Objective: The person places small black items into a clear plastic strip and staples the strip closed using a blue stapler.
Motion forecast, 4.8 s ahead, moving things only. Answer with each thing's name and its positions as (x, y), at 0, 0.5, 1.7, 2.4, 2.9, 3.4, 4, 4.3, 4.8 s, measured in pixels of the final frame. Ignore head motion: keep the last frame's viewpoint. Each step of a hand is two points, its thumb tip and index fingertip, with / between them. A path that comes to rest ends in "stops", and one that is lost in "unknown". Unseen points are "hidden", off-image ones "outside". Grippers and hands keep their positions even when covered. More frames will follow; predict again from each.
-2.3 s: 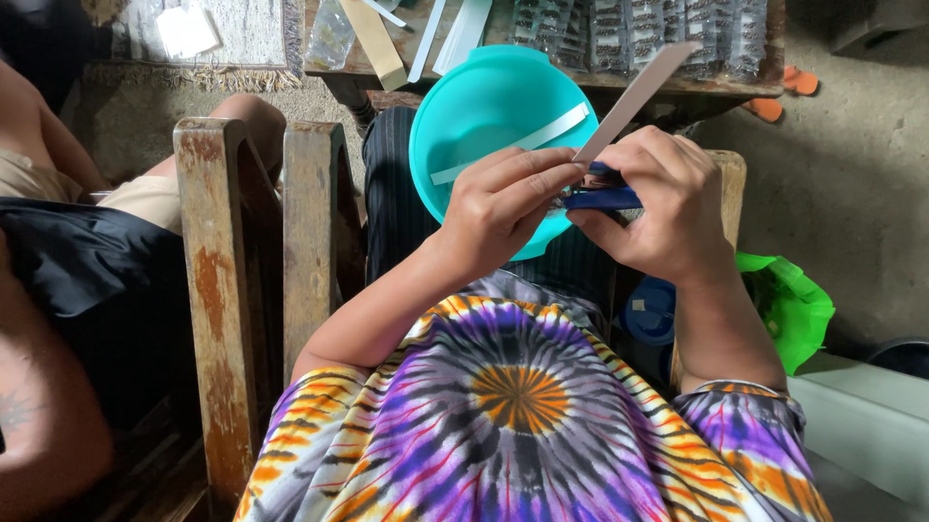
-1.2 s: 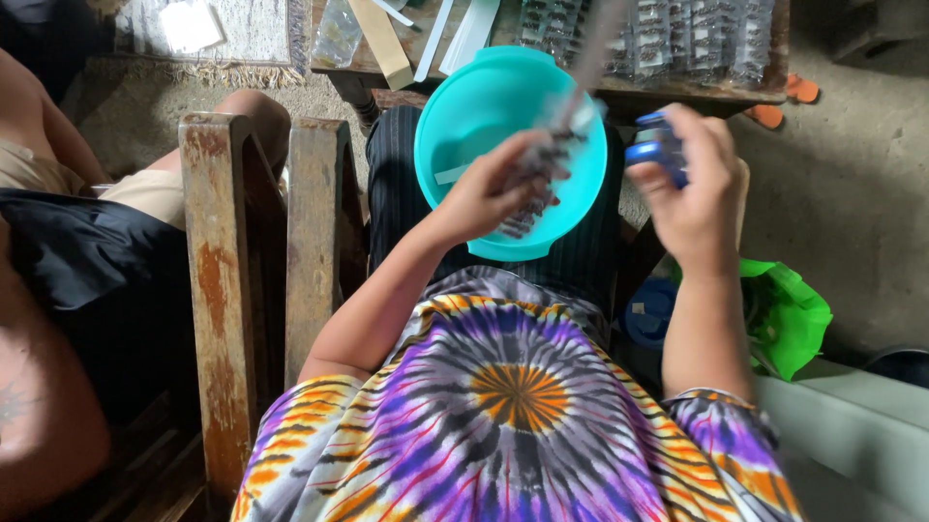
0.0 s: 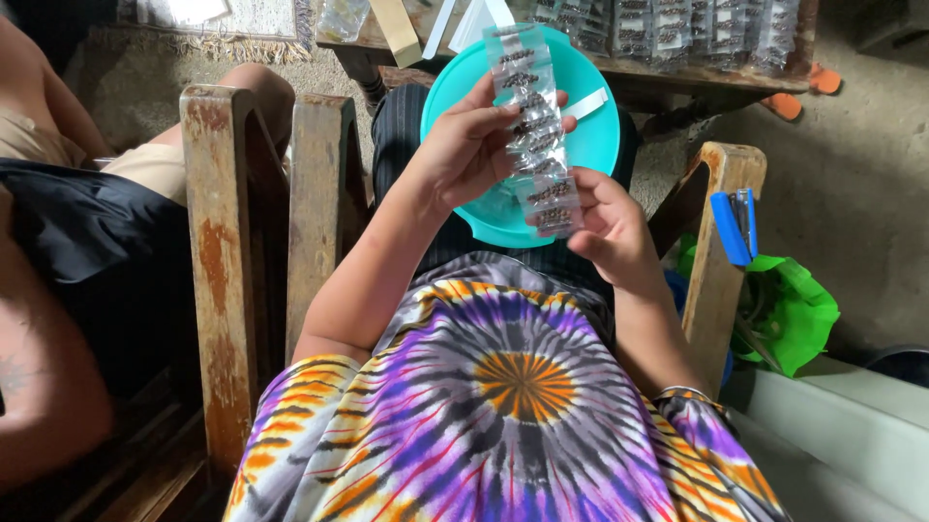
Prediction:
card strip with clear packets of black items: (530, 116) (552, 99) (553, 150) (599, 109) (558, 84) (560, 100) (544, 115) stops
small clear packet of black items: hidden hidden hidden hidden (504, 192) (497, 188) (491, 174) (488, 172) (528, 144)
left hand: (520, 111)/(534, 70) (544, 188)/(536, 75) (554, 192)/(551, 104) (546, 173)/(558, 122) (474, 180)/(477, 188) (473, 180)/(474, 188) (458, 175)/(458, 183) (471, 157)/(464, 166) (534, 147)/(554, 93)
right hand: (580, 240)/(557, 174) (563, 210)/(583, 158) (552, 214)/(559, 193) (653, 95)/(683, 84) (578, 75)/(591, 52) (579, 62)/(595, 52) (589, 78)/(602, 53) (561, 112)/(568, 103) (532, 145)/(531, 146)

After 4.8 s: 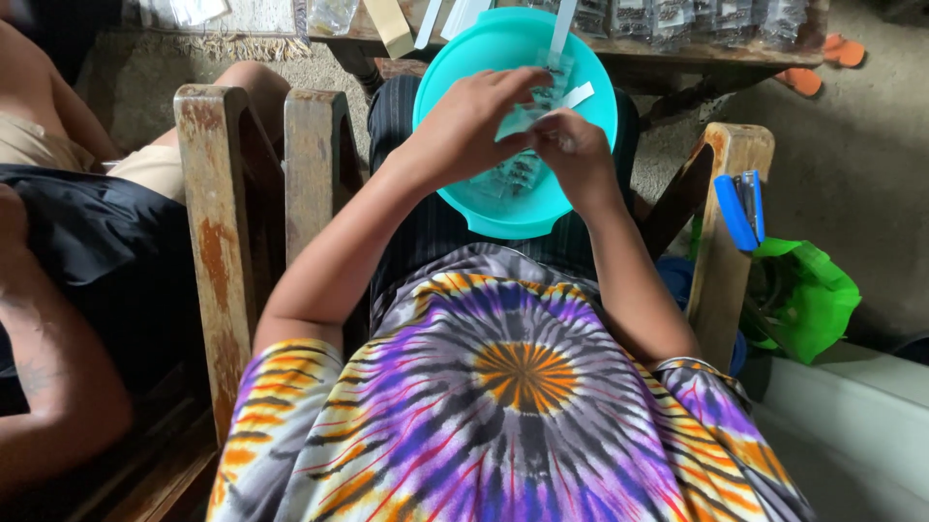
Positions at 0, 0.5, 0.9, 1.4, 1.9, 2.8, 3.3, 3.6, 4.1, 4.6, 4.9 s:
card strip with clear packets of black items: (539, 113) (539, 113) (539, 113) (539, 113) (539, 113) (539, 113) (539, 113) (539, 113) (539, 113) (536, 119) (571, 132)
small clear packet of black items: (528, 136) (543, 154) (553, 178) (552, 192) (545, 175) (547, 209) (549, 198) (547, 187) (508, 177) (499, 174) (567, 155)
left hand: (534, 139)/(551, 83) (536, 157)/(549, 86) (545, 167)/(539, 141) (541, 174)/(552, 166) (516, 172)/(526, 163) (530, 192)/(535, 185) (539, 191)/(542, 175) (532, 176)/(538, 168) (489, 166)/(496, 171) (478, 162)/(486, 165) (552, 150)/(547, 153)
right hand: (533, 136)/(532, 137) (537, 155)/(547, 160) (585, 151)/(614, 170) (578, 177)/(584, 168) (593, 184)/(591, 176) (571, 189)/(576, 188) (556, 193)/(569, 177) (562, 180)/(562, 168) (590, 75)/(588, 60) (579, 48)/(592, 56) (600, 101)/(603, 105)

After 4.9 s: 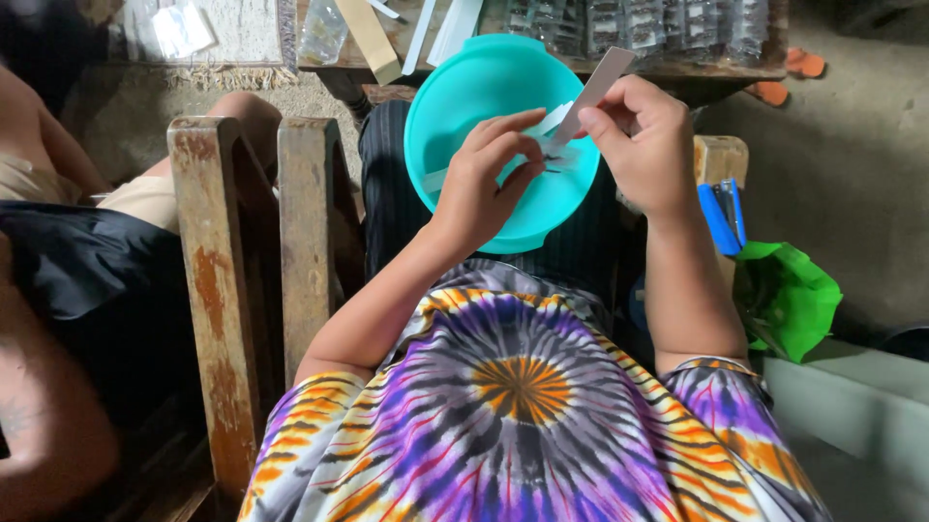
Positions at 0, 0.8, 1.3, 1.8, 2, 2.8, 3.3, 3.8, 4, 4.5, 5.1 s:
blue stapler: (721, 218) (721, 218) (721, 218) (721, 218) (721, 218) (721, 218) (717, 201) (690, 169) (640, 162) (561, 194) (559, 192)
card strip with clear packets of black items: (559, 141) (557, 154) (549, 159) (544, 164) (548, 162) (552, 163) (530, 154) (514, 155) (513, 162) (518, 174) (517, 179)
small clear packet of black items: (555, 164) (553, 170) (548, 171) (546, 174) (548, 173) (551, 177) (542, 162) (522, 160) (524, 170) hidden hidden
left hand: (540, 160)/(536, 163) (549, 142)/(543, 131) (544, 146)/(552, 132) (544, 150)/(548, 140) (545, 147)/(546, 140) (551, 148)/(547, 148) (537, 136)/(536, 135) (517, 132)/(516, 134) (520, 142)/(521, 146) (535, 165)/(537, 166) (538, 173)/(542, 176)
right hand: (583, 112)/(586, 116) (568, 140)/(572, 147) (559, 139)/(563, 140) (558, 143)/(558, 146) (563, 142)/(564, 149) (563, 146)/(565, 151) (702, 195)/(761, 178) (675, 175)/(704, 148) (632, 175)/(643, 139) (526, 218)/(567, 162) (532, 213)/(574, 184)

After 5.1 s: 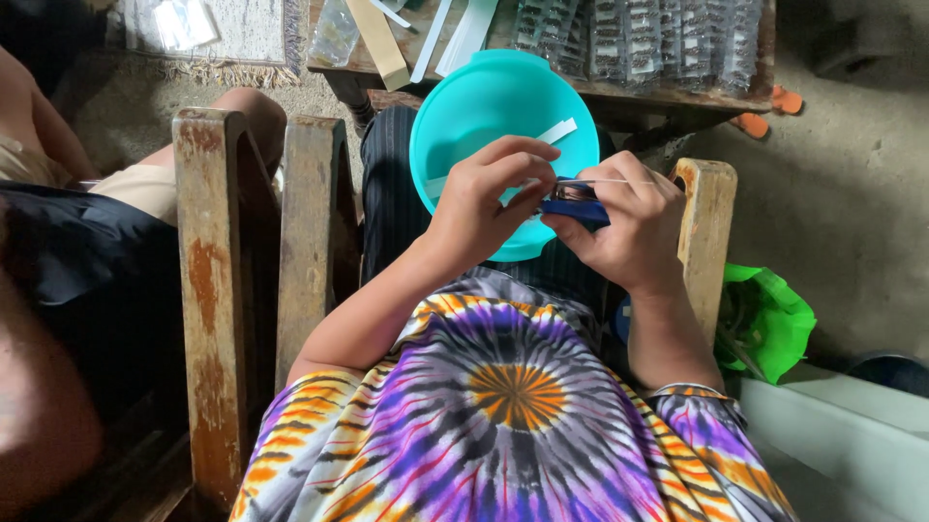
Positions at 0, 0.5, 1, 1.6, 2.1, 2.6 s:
blue stapler: (575, 203) (584, 210) (681, 176) (716, 209) (718, 217) (718, 217)
card strip with clear packets of black items: (546, 186) (556, 195) (533, 155) (515, 150) (523, 140) (530, 139)
small clear packet of black items: hidden hidden (546, 147) (510, 104) (500, 46) (515, 42)
left hand: (551, 185)/(556, 187) (579, 238)/(577, 180) (542, 189)/(540, 155) (511, 165)/(519, 122) (507, 105)/(517, 69) (508, 99)/(525, 63)
right hand: (544, 223)/(583, 197) (556, 229)/(586, 198) (653, 201)/(696, 151) (694, 197)/(755, 188) (551, 267)/(544, 209) (548, 258)/(554, 198)

